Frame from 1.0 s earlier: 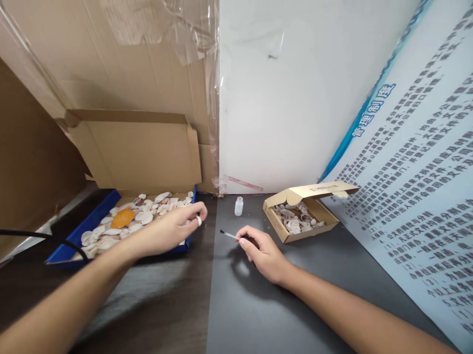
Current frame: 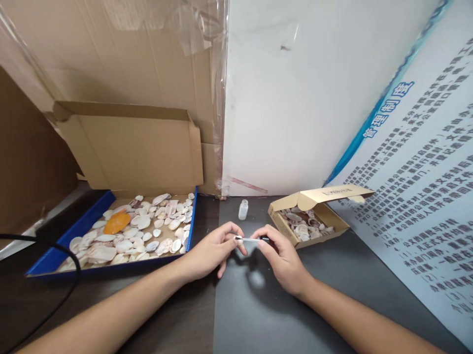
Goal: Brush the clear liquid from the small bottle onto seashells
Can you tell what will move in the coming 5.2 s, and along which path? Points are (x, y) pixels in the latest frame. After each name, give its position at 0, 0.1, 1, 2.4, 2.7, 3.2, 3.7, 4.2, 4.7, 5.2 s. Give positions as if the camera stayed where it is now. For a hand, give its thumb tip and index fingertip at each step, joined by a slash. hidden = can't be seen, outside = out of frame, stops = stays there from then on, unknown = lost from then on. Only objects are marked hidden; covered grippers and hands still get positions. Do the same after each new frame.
left hand: (246, 236)/(242, 238) (246, 237)/(241, 239) (249, 240)/(240, 239) (248, 243)/(241, 245) (247, 239)/(239, 243) (246, 239)/(234, 242) (245, 239)/(233, 240) (242, 239)/(231, 237) (243, 238)/(231, 237) (235, 244)/(234, 245)
right hand: (257, 240)/(251, 244) (257, 243)/(249, 244) (259, 242)/(252, 245) (257, 249)/(249, 246) (260, 247)/(251, 243) (259, 249)/(254, 250) (257, 252)/(253, 252) (257, 249)/(252, 248) (257, 246)/(251, 245) (249, 246)/(241, 235)

